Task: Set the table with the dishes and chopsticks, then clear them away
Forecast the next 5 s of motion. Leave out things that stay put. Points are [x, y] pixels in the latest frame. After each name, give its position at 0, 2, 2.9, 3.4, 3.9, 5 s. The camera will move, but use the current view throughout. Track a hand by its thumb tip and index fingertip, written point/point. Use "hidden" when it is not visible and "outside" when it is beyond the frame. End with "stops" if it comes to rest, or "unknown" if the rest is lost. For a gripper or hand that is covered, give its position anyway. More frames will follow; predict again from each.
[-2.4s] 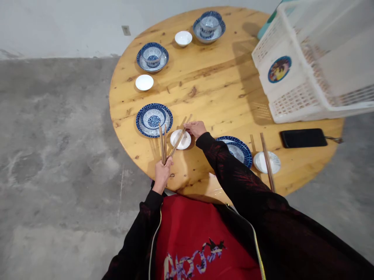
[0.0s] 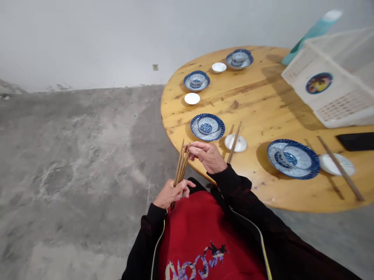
pair of wooden chopsticks: [183, 169] [187, 93] [182, 90] [183, 90] [198, 42] [190, 89]
pair of wooden chopsticks: [179, 167] [185, 93] [179, 90] [180, 90] [188, 100] [174, 84]
left hand: [187, 180]/[195, 186] [182, 104]/[181, 108] [183, 103]/[183, 107] [181, 104]/[182, 107] [181, 100]/[179, 106] [172, 88]/[169, 96]
right hand: [189, 148]/[185, 148] [181, 79]/[180, 83] [181, 71]/[180, 73] [182, 68]/[178, 72] [212, 26]/[205, 31] [210, 84]/[208, 87]

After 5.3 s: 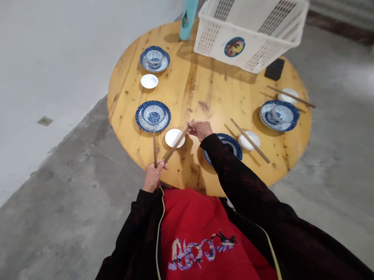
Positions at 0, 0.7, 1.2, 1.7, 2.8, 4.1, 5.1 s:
pair of wooden chopsticks: [178, 142] [177, 136] stops
pair of wooden chopsticks: [155, 151] [155, 144] [155, 143] [157, 143] [153, 144] [179, 148] [194, 150]
left hand: [166, 161]/[166, 166] [165, 155]/[166, 160] [164, 154]/[165, 156] [163, 154]/[165, 158] [158, 151]/[161, 155] [181, 162]/[186, 172] [189, 158]/[194, 154]
right hand: [187, 124]/[191, 125] [183, 120]/[188, 122] [183, 122]/[186, 123] [183, 122]/[186, 123] [187, 124]/[189, 125] [174, 151]/[171, 152] [192, 149]/[190, 152]

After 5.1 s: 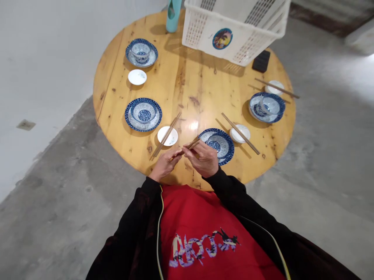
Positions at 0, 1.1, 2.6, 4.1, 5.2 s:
pair of wooden chopsticks: [187, 149] [191, 151] [150, 160] [107, 98] [134, 71]
left hand: [182, 156]/[187, 152] [181, 164]/[183, 164] [132, 183]/[135, 191] [96, 115]/[100, 123] [115, 76]/[116, 83]
right hand: [185, 148]/[182, 151] [188, 149]/[188, 154] [150, 151]/[152, 157] [103, 85]/[106, 96] [140, 66]/[141, 72]

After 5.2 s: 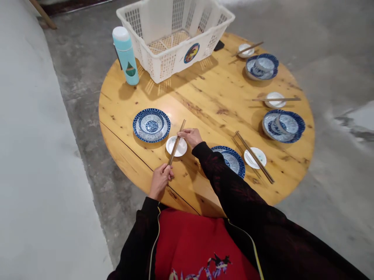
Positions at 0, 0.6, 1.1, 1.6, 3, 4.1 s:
left hand: [171, 166]/[174, 169] [172, 163]/[174, 167] [172, 163]/[171, 168] [171, 163]/[170, 166] [148, 180]/[148, 178] [182, 212]/[179, 207]
right hand: [177, 134]/[180, 136] [178, 134]/[180, 137] [180, 133]/[183, 140] [180, 134]/[181, 139] [206, 200]/[201, 200] [255, 231]/[244, 226]

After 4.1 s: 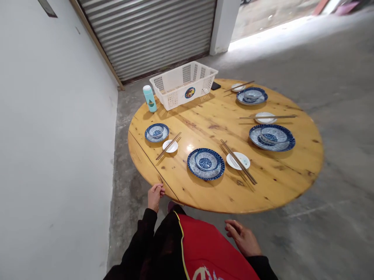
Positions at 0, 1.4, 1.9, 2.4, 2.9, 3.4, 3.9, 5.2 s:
pair of wooden chopsticks: [238, 161] [238, 161] [238, 161] [238, 161] [238, 161] [235, 155] [255, 171] outside
pair of wooden chopsticks: [168, 146] [168, 146] [170, 143] [173, 140] [170, 143] [192, 156] [247, 162] outside
left hand: [162, 186]/[163, 187] [152, 166]/[154, 166] [163, 154]/[159, 149] [166, 150]/[162, 146] [170, 154]/[171, 158] [191, 166]/[193, 174] [251, 176]/[256, 187] outside
right hand: [227, 225]/[224, 225] [213, 204]/[211, 212] [219, 218]/[216, 220] [217, 220]/[214, 222] [247, 185]/[251, 180] [236, 173]/[238, 177] [234, 191]/[229, 187] outside

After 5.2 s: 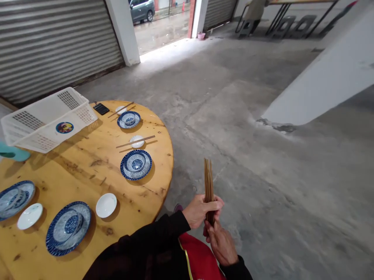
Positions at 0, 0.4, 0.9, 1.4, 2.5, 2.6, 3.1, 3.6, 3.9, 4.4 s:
pair of wooden chopsticks: [137, 142] [137, 142] [137, 142] [137, 142] [153, 100] [153, 96] [145, 89] [140, 95] [136, 102] [129, 110]
pair of wooden chopsticks: [210, 191] [188, 158] [173, 127] [158, 139] [155, 95] [155, 94] [143, 81] [134, 87] [131, 95] [125, 105]
pair of wooden chopsticks: [207, 191] [186, 160] [170, 130] [157, 137] [154, 99] [154, 98] [143, 83] [134, 89] [132, 97] [125, 107]
left hand: [225, 204]/[222, 205] [196, 155]/[200, 162] [184, 122]/[191, 128] [153, 133]/[159, 139] [163, 97]/[166, 102] [162, 96]/[165, 101] [148, 81]/[153, 88] [140, 86]/[146, 90] [135, 94]/[141, 97] [128, 101]/[133, 104]
right hand: [208, 222]/[202, 217] [196, 186]/[192, 185] [194, 145]/[191, 149] [202, 130]/[199, 134] [155, 89]/[154, 95] [153, 88]/[154, 94] [145, 79]/[151, 82] [139, 88]/[142, 92] [129, 101]/[130, 105] [132, 100]/[136, 104]

